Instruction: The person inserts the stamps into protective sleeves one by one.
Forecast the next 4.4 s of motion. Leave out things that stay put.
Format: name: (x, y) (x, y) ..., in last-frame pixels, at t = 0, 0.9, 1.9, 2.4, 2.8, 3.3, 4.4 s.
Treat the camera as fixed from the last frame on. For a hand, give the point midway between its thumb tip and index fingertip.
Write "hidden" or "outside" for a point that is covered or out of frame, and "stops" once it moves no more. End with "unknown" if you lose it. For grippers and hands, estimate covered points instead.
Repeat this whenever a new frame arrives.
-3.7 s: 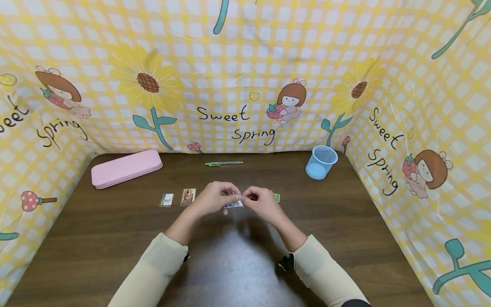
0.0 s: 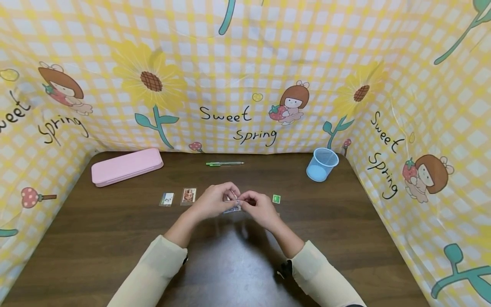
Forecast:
blue and white stamp: (232, 207) (235, 202) (242, 200) (246, 202) (246, 203) (249, 199) (259, 191)
clear plastic stamp sleeve: (240, 209) (246, 209) (250, 206) (249, 204) (248, 203) (250, 200) (259, 191)
left hand: (231, 199) (221, 197) (225, 196) (229, 199) (230, 202) (231, 197) (241, 186)
right hand: (231, 201) (235, 198) (243, 202) (241, 200) (241, 200) (244, 200) (266, 213)

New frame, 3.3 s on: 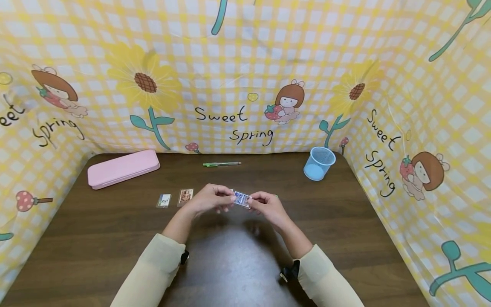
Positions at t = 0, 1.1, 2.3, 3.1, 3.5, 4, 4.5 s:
blue and white stamp: (241, 199) (253, 190) stops
clear plastic stamp sleeve: (242, 200) (253, 190) stops
small green stamp: (274, 198) (274, 198) (274, 200) (266, 184) stops
clear plastic stamp sleeve: hidden (271, 216) (277, 208) (274, 204) (269, 199) stops
left hand: (228, 197) (238, 186) (264, 200) (261, 187) (259, 184) stops
right hand: (240, 200) (263, 213) (271, 204) (268, 198) (262, 196) stops

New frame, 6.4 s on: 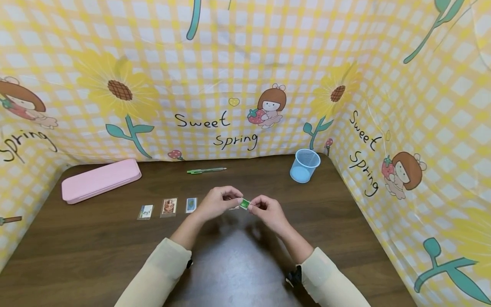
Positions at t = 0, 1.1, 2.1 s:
left hand: (235, 199) (236, 203) (220, 189)

